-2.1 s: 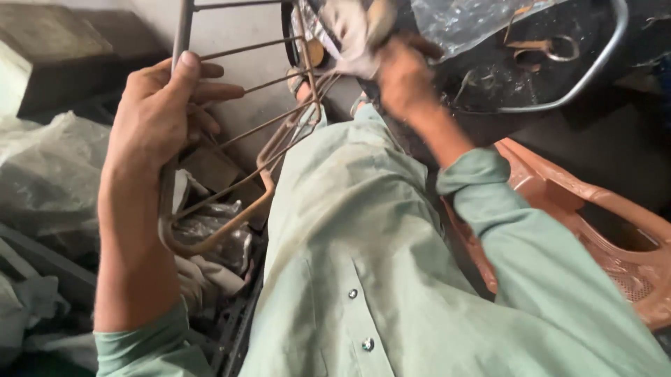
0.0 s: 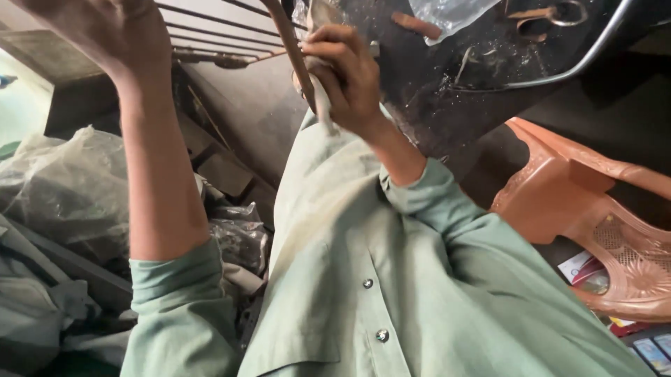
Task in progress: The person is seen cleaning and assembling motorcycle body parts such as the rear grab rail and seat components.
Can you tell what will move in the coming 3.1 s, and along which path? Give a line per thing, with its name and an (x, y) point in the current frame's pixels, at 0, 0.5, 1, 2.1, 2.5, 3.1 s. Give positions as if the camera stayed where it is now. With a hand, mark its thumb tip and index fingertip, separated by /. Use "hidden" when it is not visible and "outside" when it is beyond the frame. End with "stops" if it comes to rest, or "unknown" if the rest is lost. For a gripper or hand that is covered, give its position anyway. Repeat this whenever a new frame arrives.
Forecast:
rusty metal wire guard rack: (239, 37) (218, 37) (189, 38) (211, 121) (139, 162) (222, 122)
dirty white rag: (321, 68) (330, 55) (280, 88) outside (136, 98) (180, 42)
right hand: (325, 74)/(322, 63) (354, 92)/(360, 83) (288, 55)/(292, 41) outside (190, 145)/(144, 78) (257, 123)/(273, 83)

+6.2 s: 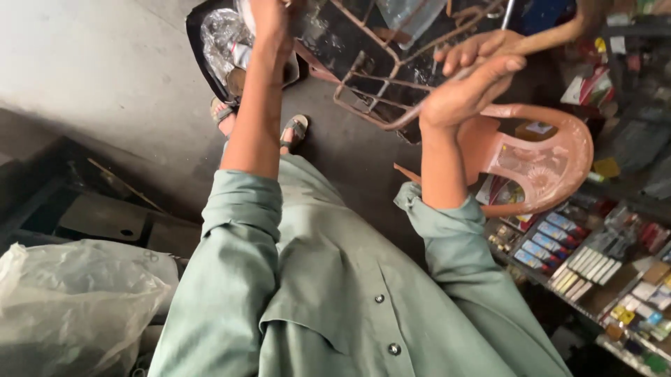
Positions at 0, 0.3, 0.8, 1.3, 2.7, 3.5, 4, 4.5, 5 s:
rusty metal wire guard rack: (419, 68) (463, 48) outside outside outside stops
dirty white rag: (247, 13) (361, 42) (369, 95) (261, 22) (402, 124) (478, 145) (482, 157) (508, 179) (476, 166)
chrome U-shaped grab rail: (507, 16) (507, 16) (507, 16) (507, 16) (542, 91) (568, 70) (556, 66) (559, 164) (507, 142)
small rusty bent bracket: (448, 1) (448, 1) (448, 1) (448, 1) (448, 1) (448, 1) (448, 1) (448, 1) (493, 1)
left hand: outside (362, 60)/(363, 37) (370, 89)/(380, 91) (283, 44)/(271, 29) (416, 131)/(401, 137) (473, 148)/(464, 149) (471, 161)/(460, 159) (493, 147)/(481, 145) (442, 148)/(441, 150)
right hand: (521, 66)/(485, 54) (550, 56)/(506, 46) outside/(567, 3) outside (533, 109)/(541, 114) (554, 94)/(563, 88) (552, 77)/(564, 82) (513, 161)/(529, 157) (523, 40)/(521, 47)

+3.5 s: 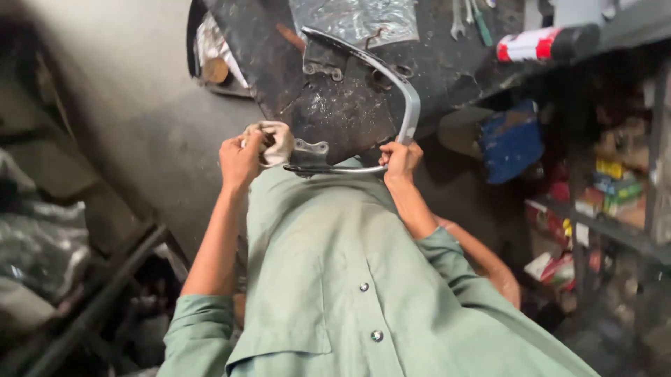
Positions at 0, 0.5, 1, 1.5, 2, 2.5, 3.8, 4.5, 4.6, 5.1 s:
dirty white rag: (273, 142) (283, 165) (287, 193) (302, 196) (294, 177) (268, 142) (153, 69) (111, 122) (135, 106) (202, 88)
chrome U-shaped grab rail: (408, 131) (382, 109) (322, 185) (309, 162) (285, 137) (278, 144) stops
reddish-brown sandpaper strip: (290, 37) (290, 37) (290, 37) (290, 37) (220, 61) (162, 82) outside (79, 122) (70, 118) (37, 171)
small rusty bent bracket: (377, 50) (377, 50) (377, 50) (388, 62) (391, 63) stops
left hand: (255, 133)/(260, 142) (265, 161)/(254, 152) (270, 139)/(271, 140) (268, 153)/(277, 164) (261, 130)/(268, 142) (228, 114)/(254, 131) (125, 98)/(138, 51) (82, 143)/(113, 132) (85, 125)/(114, 112) (140, 97)/(169, 88)
right hand: (387, 146)/(397, 144) (383, 124)/(394, 133) (308, 183)/(325, 185) (364, 77)/(366, 87) (241, 36)/(251, 25) (258, 72)/(256, 68) (166, 69)/(164, 57) (246, 91)/(246, 88) (241, 79)/(241, 78) (203, 125)/(203, 120)

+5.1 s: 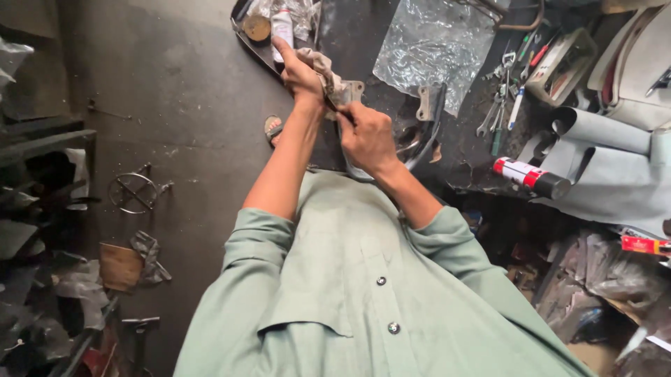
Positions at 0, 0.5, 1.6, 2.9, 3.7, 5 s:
dirty white rag: (320, 71) (318, 98) (349, 136) (282, 93) (280, 88) (279, 96)
chrome U-shaped grab rail: (367, 175) (367, 175) (367, 175) (379, 120) (371, 111) (368, 113)
reddish-brown sandpaper strip: (333, 104) (374, 117) (365, 130) (356, 61) (351, 63) (349, 76)
left hand: (252, 32)/(289, 47) (258, 60)/(316, 68) (339, 124)/(337, 137) (353, 89)/(327, 49) (344, 88)/(326, 45) (338, 94)/(324, 58)
right hand: (343, 118)/(345, 114) (378, 139)/(377, 134) (376, 117)/(388, 101) (348, 49)/(357, 55) (344, 52)/(351, 58) (344, 68)/(346, 71)

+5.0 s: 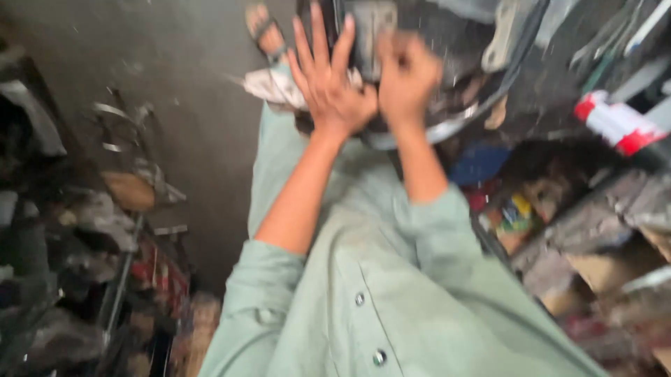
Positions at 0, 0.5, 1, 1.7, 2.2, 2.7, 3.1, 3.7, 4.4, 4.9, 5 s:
dirty white rag: (275, 88) (277, 82) (273, 86) (273, 84) (271, 82) (276, 92) (276, 106) (303, 123) (334, 114) (311, 106) (307, 101)
chrome U-shaped grab rail: (409, 139) (411, 136) (403, 135) (399, 136) (403, 138) (409, 140) (409, 153) (413, 170) (437, 159) (422, 157) (417, 154)
reddish-brown sandpaper strip: (390, 52) (394, 46) (386, 41) (400, 61) (382, 42) (378, 67) (395, 64) (409, 134) (504, 85) (499, 70) (495, 66)
left hand: (368, 80)/(352, 23) (362, 79)/(350, 12) (359, 85)/(345, 20) (358, 79)/(344, 13) (368, 75)/(346, 18) (370, 80)/(349, 21) (364, 101)/(354, 40) (375, 109)/(362, 56) (376, 96)/(374, 60) (367, 79)/(357, 41) (366, 82)/(353, 43)
right hand: (384, 41)/(387, 44) (386, 31)/(391, 44) (382, 39)/(386, 35) (402, 57)/(403, 51) (377, 35)/(379, 41) (370, 40)/(377, 42) (388, 50)/(392, 52) (408, 130)/(412, 126) (507, 75)/(510, 76) (498, 60)/(504, 63) (491, 60)/(498, 64)

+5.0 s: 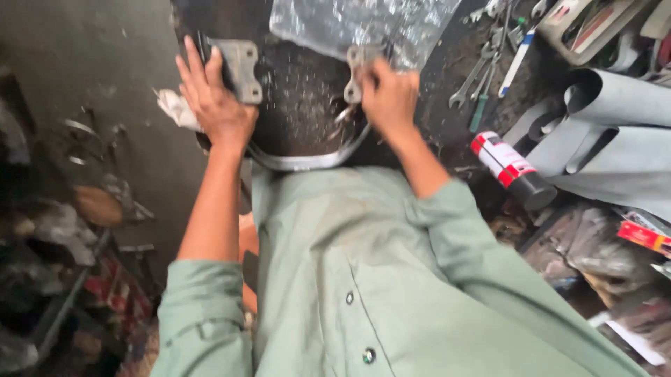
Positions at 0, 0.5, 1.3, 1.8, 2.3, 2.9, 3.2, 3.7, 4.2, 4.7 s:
dirty white rag: (178, 109) (173, 103) (170, 96) (163, 86) (159, 83) (161, 87) (158, 89) (159, 91) (151, 80) (161, 96)
chrome U-shaped grab rail: (304, 162) (301, 156) (296, 151) (290, 145) (290, 140) (291, 141) (287, 149) (290, 148) (289, 139) (293, 150)
reddish-brown sandpaper strip: (365, 76) (358, 72) (349, 56) (348, 56) (346, 75) (344, 70) (359, 68) (369, 60) (357, 75) (360, 42)
left hand: (248, 94)/(218, 54) (243, 87)/(212, 45) (244, 84)/(210, 47) (240, 78)/(207, 40) (240, 67)/(202, 28) (238, 74)/(202, 31) (239, 76)/(204, 35) (233, 74)/(199, 33) (225, 63)/(195, 22) (237, 77)/(200, 38)
right hand: (359, 71)/(368, 75) (349, 59)/(355, 60) (347, 60)/(352, 69) (345, 64)/(351, 70) (347, 61)/(348, 64) (342, 54)/(345, 53) (356, 60)/(360, 55) (359, 67)/(368, 53) (356, 59)/(359, 56) (357, 49)/(359, 49)

